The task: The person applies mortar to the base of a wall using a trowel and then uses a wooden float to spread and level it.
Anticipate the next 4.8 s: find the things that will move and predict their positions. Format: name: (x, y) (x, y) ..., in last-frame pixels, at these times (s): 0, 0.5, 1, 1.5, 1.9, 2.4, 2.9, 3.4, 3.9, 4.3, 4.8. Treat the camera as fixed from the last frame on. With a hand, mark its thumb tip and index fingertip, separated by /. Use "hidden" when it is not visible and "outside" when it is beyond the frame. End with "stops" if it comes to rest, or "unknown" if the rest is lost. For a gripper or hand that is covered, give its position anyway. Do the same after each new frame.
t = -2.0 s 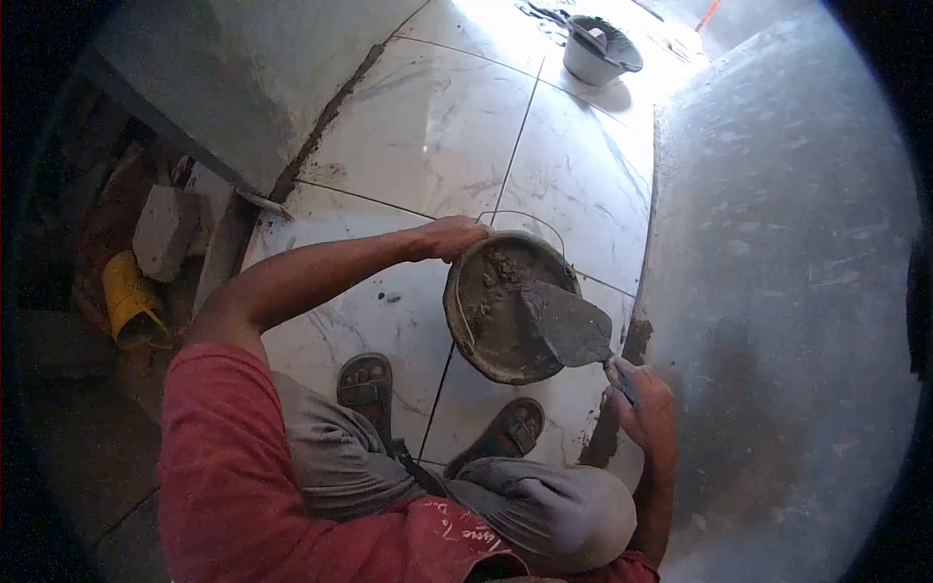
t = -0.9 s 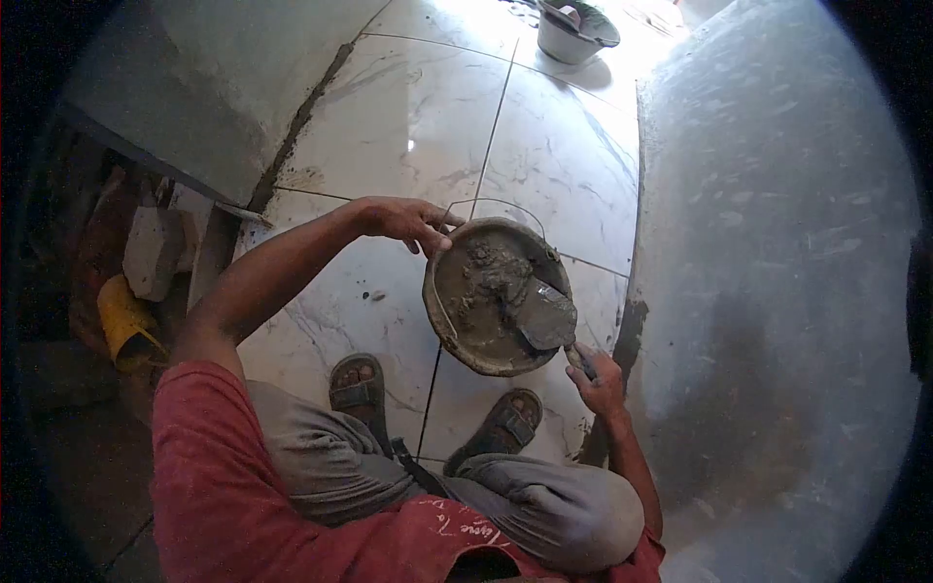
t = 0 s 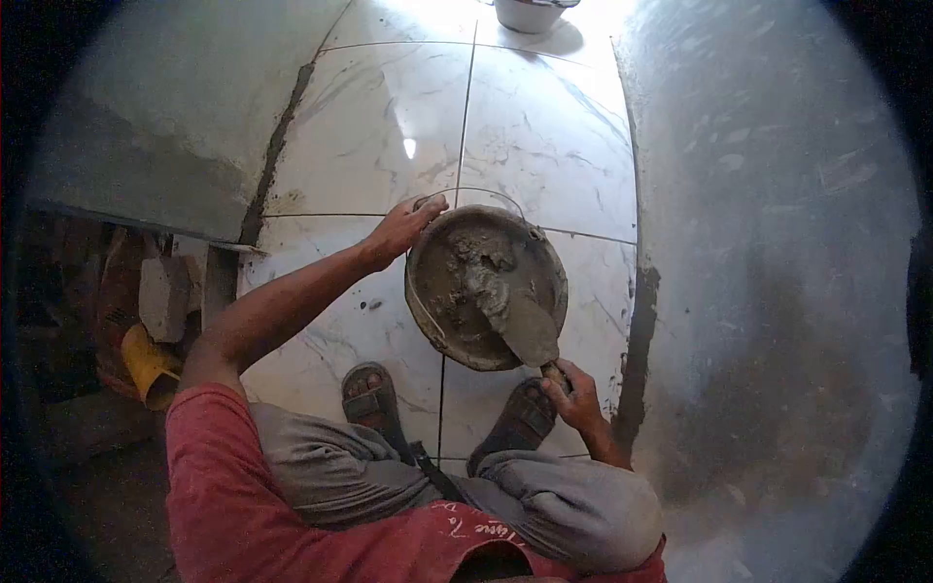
steel trowel with wooden handle: (532, 338) (519, 338) (527, 340) (619, 286) (633, 298) (633, 268) (643, 249) (652, 227) (654, 211) (642, 211) (649, 214)
right hand: (545, 379)/(551, 361) (537, 384)/(541, 359) (538, 378)/(550, 355) (596, 322)/(602, 321) (625, 309)/(619, 311) (621, 286)/(617, 290) (629, 267)/(621, 271) (640, 250)/(630, 254) (648, 227)/(636, 227) (624, 224)/(622, 227) (628, 233)/(635, 227)

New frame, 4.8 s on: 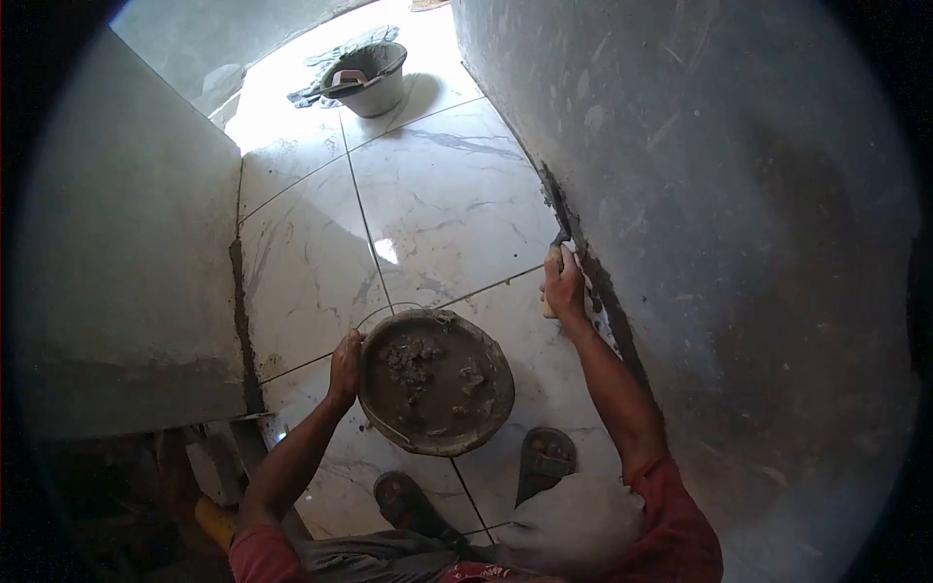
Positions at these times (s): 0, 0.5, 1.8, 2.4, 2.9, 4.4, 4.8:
steel trowel with wooden handle: (561, 220) (560, 223) (579, 245) (555, 204) (572, 239) (589, 264) (556, 235)
right hand: (548, 253)/(557, 240) (555, 248)/(556, 245) (578, 268)/(572, 273) (550, 225)/(549, 230) (571, 266)/(570, 267) (588, 294)/(589, 291) (552, 263)/(563, 254)

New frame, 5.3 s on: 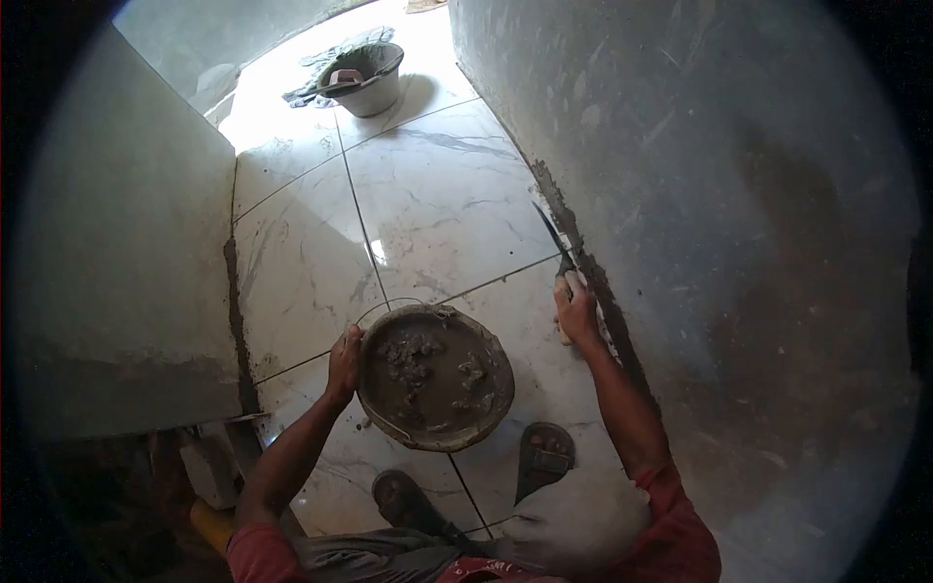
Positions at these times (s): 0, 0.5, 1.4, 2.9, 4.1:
steel trowel with wooden handle: (560, 248) (575, 251) (591, 274) (588, 272) (604, 293)
right hand: (557, 283)/(571, 268) (570, 285)/(577, 274) (591, 316)/(596, 305) (589, 297)/(588, 295) (604, 330)/(609, 323)

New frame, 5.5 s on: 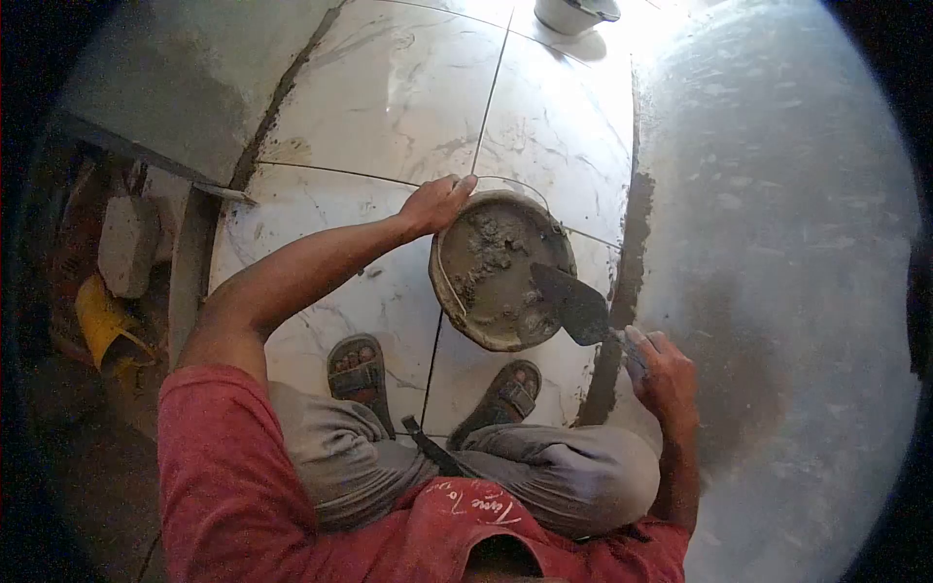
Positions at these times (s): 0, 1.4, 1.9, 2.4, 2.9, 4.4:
steel trowel with wooden handle: (580, 312) (537, 339) (574, 328) (636, 215) (650, 199) (660, 183)
left hand: (474, 174)/(458, 191) (423, 193)/(411, 178) (419, 188)/(413, 162) stops
right hand: (633, 362)/(636, 330) (537, 381)/(546, 365) (561, 365)/(568, 356) (616, 242)/(616, 246) (642, 213)/(631, 214) (652, 198)/(640, 199)

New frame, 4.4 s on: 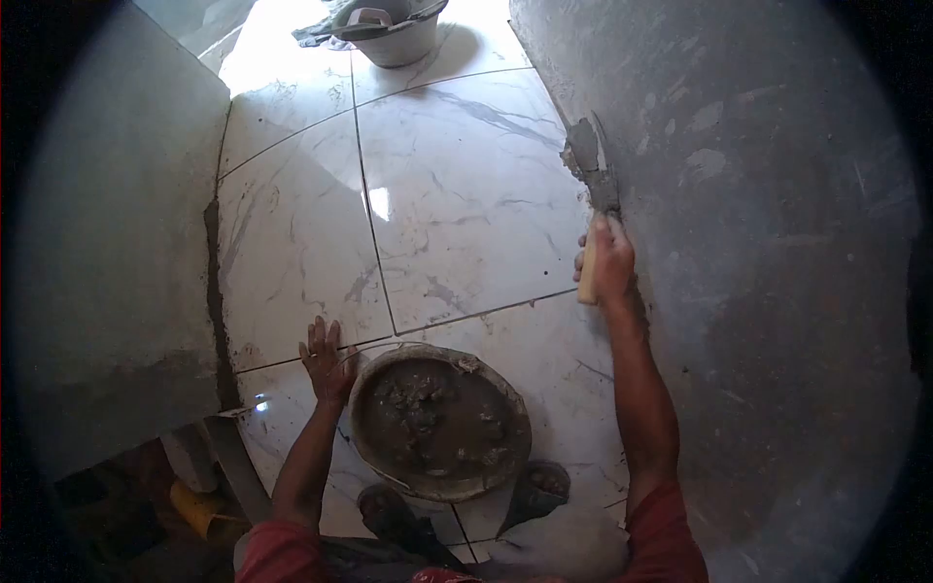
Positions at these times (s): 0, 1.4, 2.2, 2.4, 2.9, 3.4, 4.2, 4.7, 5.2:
steel trowel with wooden handle: (602, 184) (596, 212) (610, 228) (618, 252) (572, 198) (625, 295) (618, 359) (533, 429) (604, 345)
right hand: (599, 216)/(588, 221) (590, 254)/(594, 244) (613, 274)/(609, 263) (614, 304)/(619, 286) (565, 224)/(561, 226) (619, 330)/(612, 325) (601, 417)/(610, 393) (583, 496)/(572, 468) (602, 449)/(632, 410)

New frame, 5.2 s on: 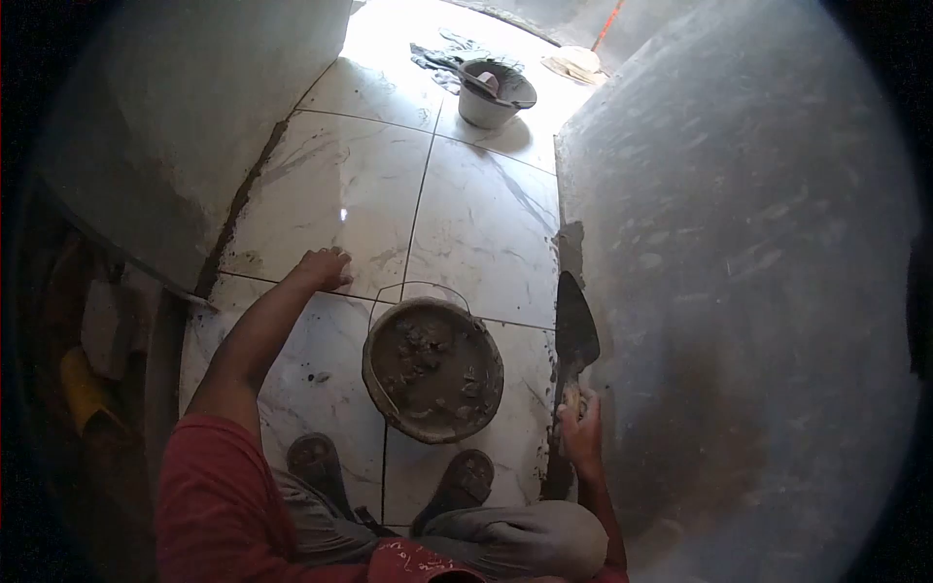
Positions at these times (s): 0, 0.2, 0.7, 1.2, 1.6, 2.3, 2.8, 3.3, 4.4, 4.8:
steel trowel with wooden handle: (576, 332) (582, 296) (583, 172) (564, 181) (569, 176) (561, 154) (557, 183) (555, 188) (568, 171) (562, 183)
left hand: (348, 279)/(345, 259) (350, 268)/(347, 246) (346, 255)/(343, 227) unknown
right hand: (564, 401)/(581, 384) (568, 363)/(586, 348) (595, 192)/(599, 190) (581, 191)/(583, 190) (580, 186)/(586, 188) (570, 168)/(575, 169) (572, 181)/(575, 181) (569, 187)/(572, 190) (584, 182)/(584, 185) (580, 185)/(581, 186)

